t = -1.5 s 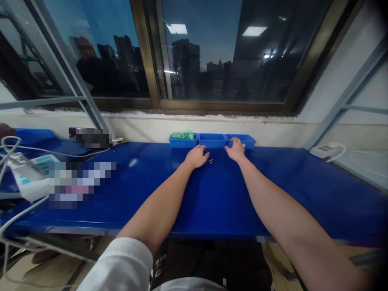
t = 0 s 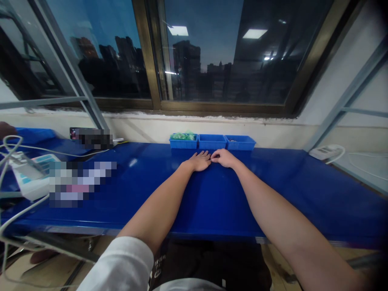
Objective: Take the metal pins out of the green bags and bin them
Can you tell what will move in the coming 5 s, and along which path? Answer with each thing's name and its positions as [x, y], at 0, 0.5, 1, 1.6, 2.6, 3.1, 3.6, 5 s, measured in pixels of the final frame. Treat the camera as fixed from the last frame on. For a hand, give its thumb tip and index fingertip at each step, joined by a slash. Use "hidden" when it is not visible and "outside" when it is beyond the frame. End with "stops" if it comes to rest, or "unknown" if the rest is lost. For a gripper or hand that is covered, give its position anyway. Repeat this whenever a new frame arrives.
small metal pin: [210, 160] [213, 153] [212, 151] [218, 142] hidden hidden hidden hidden
left hand: [212, 160]/[212, 155] [210, 152]/[212, 152] [209, 151]/[209, 152] [207, 149]/[205, 144] [217, 166]/[210, 151] [218, 166]/[211, 153] [212, 154]/[212, 153] [206, 153]/[203, 154]
right hand: [212, 160]/[210, 160] [215, 150]/[215, 156] [214, 146]/[215, 155] [222, 145]/[220, 142] [209, 159]/[208, 155] [209, 159]/[208, 161] [213, 148]/[213, 155] [220, 149]/[224, 138]

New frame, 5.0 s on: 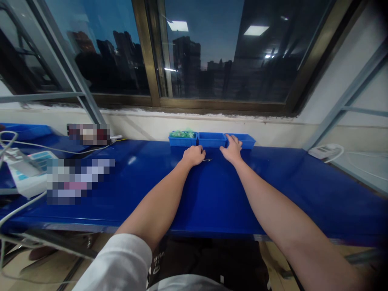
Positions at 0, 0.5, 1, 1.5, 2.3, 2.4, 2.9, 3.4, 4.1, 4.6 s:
small metal pin: hidden hidden hidden [211, 148] [210, 149] [210, 148] [219, 141] hidden hidden hidden
left hand: [205, 151]/[202, 153] [201, 150]/[201, 151] [207, 152]/[206, 154] [212, 152]/[213, 148] [207, 148]/[209, 152] [207, 147]/[208, 152] [206, 144]/[206, 146] [203, 149]/[202, 148] [206, 153]/[206, 155] [207, 148]/[206, 154]
right hand: [220, 147]/[224, 137] [205, 161]/[204, 158] [208, 155]/[207, 157] [209, 146]/[213, 149] [208, 150]/[212, 148] [209, 149]/[212, 148] [221, 143]/[220, 141] [224, 146]/[229, 136] [208, 155]/[207, 152] [208, 151]/[209, 155]

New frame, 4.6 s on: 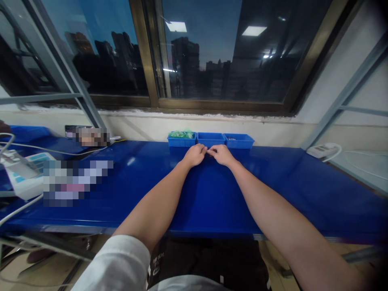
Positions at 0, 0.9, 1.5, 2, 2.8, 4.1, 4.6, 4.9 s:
small metal pin: hidden hidden hidden hidden [208, 148] [209, 142] [228, 141] hidden
left hand: [206, 148]/[205, 154] [202, 147]/[194, 149] [205, 155]/[200, 156] [206, 159]/[203, 158] [208, 145]/[208, 145] [205, 142]/[204, 145] [199, 146]/[198, 146] [199, 147]/[198, 146]
right hand: [207, 151]/[208, 156] [225, 146]/[228, 138] [222, 148]/[228, 137] [218, 145]/[215, 142] [209, 154]/[207, 151] [215, 143]/[215, 141] [228, 141]/[230, 135] unknown

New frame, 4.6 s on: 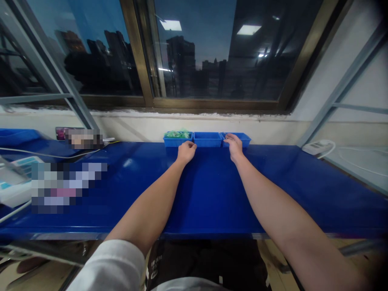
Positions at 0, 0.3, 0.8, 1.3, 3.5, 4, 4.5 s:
left hand: [195, 146]/[195, 146] [195, 146]/[195, 146] [188, 145]/[186, 144] [195, 156]/[197, 157] unknown

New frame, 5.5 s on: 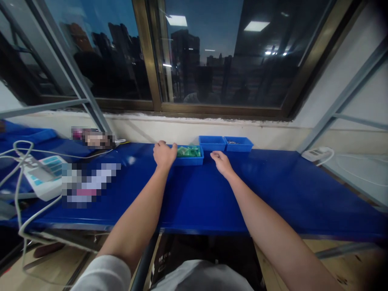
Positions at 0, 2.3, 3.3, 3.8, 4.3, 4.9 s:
blue plastic bin: [187, 157] [209, 153] [213, 155] [191, 140] [179, 150] [181, 148]
pile of small green bags: [188, 151] [211, 166] [215, 171] stops
left hand: [176, 145]/[169, 145] [196, 165]/[195, 164] [191, 160]/[194, 162] [178, 146]/[176, 150] [166, 148]/[161, 149] [189, 155]/[188, 148]
right hand: [210, 155]/[211, 154] [223, 152]/[221, 148] [227, 151]/[223, 146] [221, 148]/[219, 145] [217, 154]/[218, 156] [212, 158]/[217, 154]

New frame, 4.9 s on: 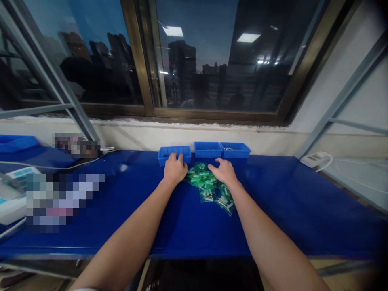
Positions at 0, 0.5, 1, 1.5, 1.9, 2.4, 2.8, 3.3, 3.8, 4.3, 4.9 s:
pile of small green bags: [209, 186] [209, 186] [206, 179] [204, 175] [205, 174] [206, 175] [210, 180] stops
left hand: [184, 162]/[183, 154] [183, 158]/[184, 149] [199, 160]/[198, 155] [205, 169]/[204, 168] [206, 173]/[203, 171] [202, 172]/[202, 168] [199, 157]/[199, 154] [203, 152]/[206, 150] [200, 159]/[205, 159] [195, 154]/[195, 146] [193, 157]/[193, 148]
right hand: [209, 164]/[214, 160] [214, 210]/[216, 172] [200, 199]/[201, 165] [198, 186]/[202, 161] [198, 187]/[200, 164] [200, 176]/[203, 165] [209, 163]/[209, 162] [213, 160]/[213, 162] [224, 149]/[221, 154] [222, 154]/[222, 150] [225, 149]/[219, 147]

